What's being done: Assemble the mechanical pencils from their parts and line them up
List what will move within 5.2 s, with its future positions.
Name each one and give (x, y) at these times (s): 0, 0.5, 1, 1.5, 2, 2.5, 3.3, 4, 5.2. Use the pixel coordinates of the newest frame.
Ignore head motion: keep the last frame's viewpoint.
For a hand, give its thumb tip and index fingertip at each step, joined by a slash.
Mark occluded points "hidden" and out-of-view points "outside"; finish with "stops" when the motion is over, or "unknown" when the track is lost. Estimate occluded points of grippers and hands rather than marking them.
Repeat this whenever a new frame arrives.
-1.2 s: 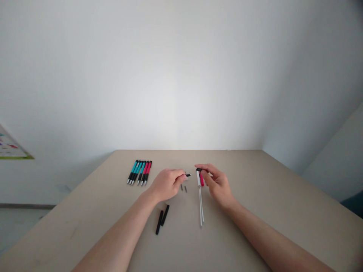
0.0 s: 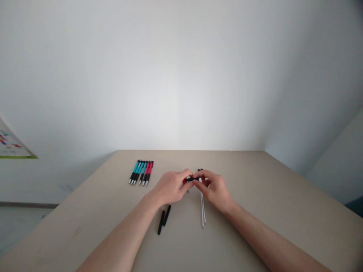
pink mechanical pencil: (184, 181) (184, 179) (184, 180) (184, 178) (180, 170) (178, 166) (169, 174) (170, 175) (181, 176)
black rubber grip sleeve: (191, 180) (190, 178) (189, 180) (188, 177) (182, 168) (180, 165) (166, 192) (167, 193) (183, 175)
left hand: (190, 183)/(192, 180) (192, 184)/(190, 181) (192, 185)/(191, 181) (189, 179)/(189, 181) (181, 169)/(182, 176) (179, 167)/(180, 172) (173, 156)/(172, 167) (176, 158)/(173, 169) (184, 177)/(182, 185)
right hand: (196, 181)/(193, 179) (197, 180)/(194, 179) (196, 181)/(193, 181) (196, 178)/(193, 179) (193, 182)/(187, 175) (197, 174)/(193, 172) (191, 172)/(185, 172) (191, 174)/(188, 175) (190, 174)/(188, 175)

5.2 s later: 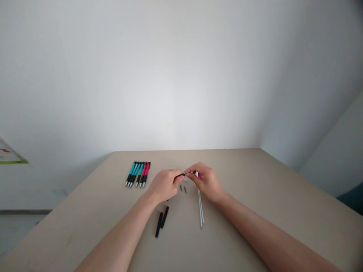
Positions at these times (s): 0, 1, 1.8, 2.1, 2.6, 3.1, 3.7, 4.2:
pink mechanical pencil: (179, 176) (181, 176) (180, 176) (179, 179) (181, 178) (182, 178) (183, 174) (180, 166)
black rubber grip sleeve: (181, 175) (183, 175) (183, 175) (182, 178) (183, 177) (184, 177) (186, 174) (189, 166)
silver metal tip cone: (186, 173) (188, 174) (188, 175) (186, 177) (186, 177) (188, 177) (190, 173) (195, 167)
left hand: (182, 176)/(180, 185) (183, 178)/(187, 177) (183, 178)/(186, 178) (184, 179)/(181, 185) (182, 179)/(181, 185) (183, 179)/(181, 186) (182, 174)/(180, 180) (169, 158)/(169, 165)
right hand: (188, 173)/(186, 175) (188, 176)/(189, 179) (189, 177)/(188, 178) (188, 177)/(189, 181) (188, 177)/(186, 178) (188, 179)/(185, 179) (190, 172)/(193, 179) (196, 166)/(198, 174)

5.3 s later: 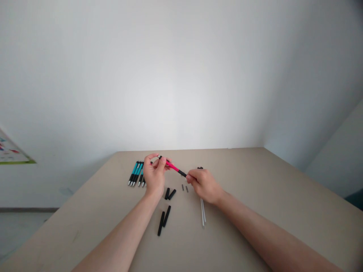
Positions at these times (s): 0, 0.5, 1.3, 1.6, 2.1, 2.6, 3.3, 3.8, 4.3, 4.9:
pink mechanical pencil: (173, 167) (172, 172) (168, 168) (154, 162) (143, 156) (157, 167) (153, 168) stops
black rubber grip sleeve: (182, 173) (178, 182) (171, 178) (156, 173) hidden hidden hidden hidden hidden hidden
silver metal tip cone: (187, 177) (182, 189) (173, 186) (157, 179) hidden hidden hidden hidden hidden hidden
left hand: (166, 157)/(158, 156) (169, 158)/(164, 157) (170, 159)/(163, 149) (157, 155)/(155, 156) (145, 160)/(142, 158) (156, 169)/(154, 170) (153, 170)/(151, 173) (151, 170)/(147, 170) (151, 170)/(144, 164) (153, 170)/(147, 163)
right hand: (190, 177)/(191, 185) (181, 189)/(183, 200) (186, 178)/(193, 190) (186, 177)/(194, 190) (187, 178)/(196, 190) (187, 178)/(195, 190) (188, 177)/(196, 189) (191, 175)/(198, 186) (203, 163)/(206, 173) (205, 162)/(209, 171)

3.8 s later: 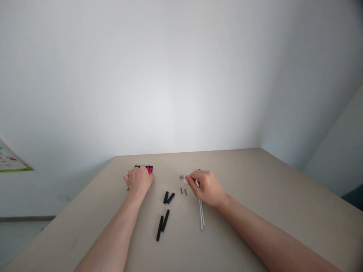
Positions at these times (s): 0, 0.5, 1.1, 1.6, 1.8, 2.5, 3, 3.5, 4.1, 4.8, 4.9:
left hand: (150, 174)/(145, 174) (150, 174)/(143, 168) (152, 174)/(146, 167) (151, 173)/(144, 168) (151, 173)/(144, 167) (161, 174)/(161, 163) (172, 174)/(177, 172) (171, 172)/(175, 175) (169, 174)/(172, 178) (171, 173)/(175, 176) (171, 172)/(175, 176)
right hand: (188, 177)/(196, 189) (201, 166)/(204, 175) (203, 165)/(207, 173) (201, 166)/(205, 174) (201, 166)/(205, 174) (199, 167)/(201, 173) (204, 167)/(199, 166) (207, 167)/(202, 167) (204, 171)/(198, 171) (206, 172)/(204, 174) (204, 175)/(206, 179)

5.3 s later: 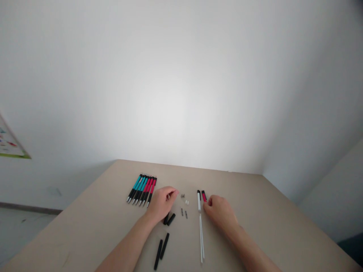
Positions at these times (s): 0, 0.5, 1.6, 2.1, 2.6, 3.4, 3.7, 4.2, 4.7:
pink pencil barrel: (205, 199) (186, 200) (178, 191) (178, 194) (179, 194) (183, 201) (184, 201) (182, 197) (180, 196)
small metal spring: (186, 215) (186, 215) (186, 215) (186, 214) (186, 211) (191, 200) hidden hidden hidden
left hand: (177, 192)/(180, 196) (182, 199)/(185, 199) (177, 192)/(182, 194) (176, 193)/(182, 196) (178, 194)/(183, 195) (183, 202)/(186, 203) (183, 202)/(187, 204) (182, 199)/(184, 200) (181, 199)/(182, 201)
right hand: (208, 203)/(209, 209) (193, 203)/(190, 203) (188, 221)/(185, 212) (191, 217)/(185, 215) (192, 210)/(185, 214) (196, 202)/(191, 201) (194, 202)/(189, 200) (198, 206)/(194, 207) (205, 224)/(198, 224)

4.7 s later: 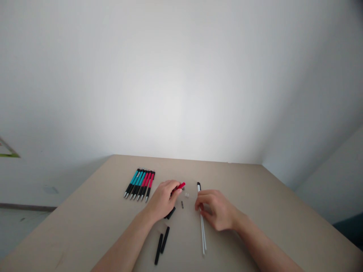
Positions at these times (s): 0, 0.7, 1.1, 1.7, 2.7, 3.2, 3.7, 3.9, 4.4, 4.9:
pink pencil barrel: (179, 187) (180, 186) (180, 186) (181, 188) (179, 186) (172, 177) (171, 177) (170, 176) (171, 180) hidden
white refill tube: (202, 231) (199, 232) (198, 231) (190, 200) (186, 178) (173, 168) (173, 167) (178, 169) (178, 176) (178, 181)
white refill tube: (204, 230) (200, 230) (200, 229) (204, 210) stops
long black plastic tube: (164, 240) (164, 240) (164, 240) (164, 240) (164, 240) (164, 240) (171, 253) (170, 251) (187, 206) (198, 186)
left hand: (181, 189)/(182, 192) (181, 189)/(182, 191) (181, 189)/(182, 191) (181, 190)/(184, 191) (179, 188)/(181, 190) (172, 180)/(173, 174) (172, 180)/(173, 174) (172, 179)/(174, 175) (172, 181)/(175, 181) (176, 184)/(177, 190)
right hand: (206, 213)/(199, 213) (208, 223)/(201, 223) (209, 223)/(202, 224) (203, 203)/(193, 202) (193, 199)/(188, 194) (181, 235)/(167, 235) (176, 245)/(170, 252) (179, 242)/(171, 250) (192, 212)/(183, 209) (198, 189)/(199, 183)

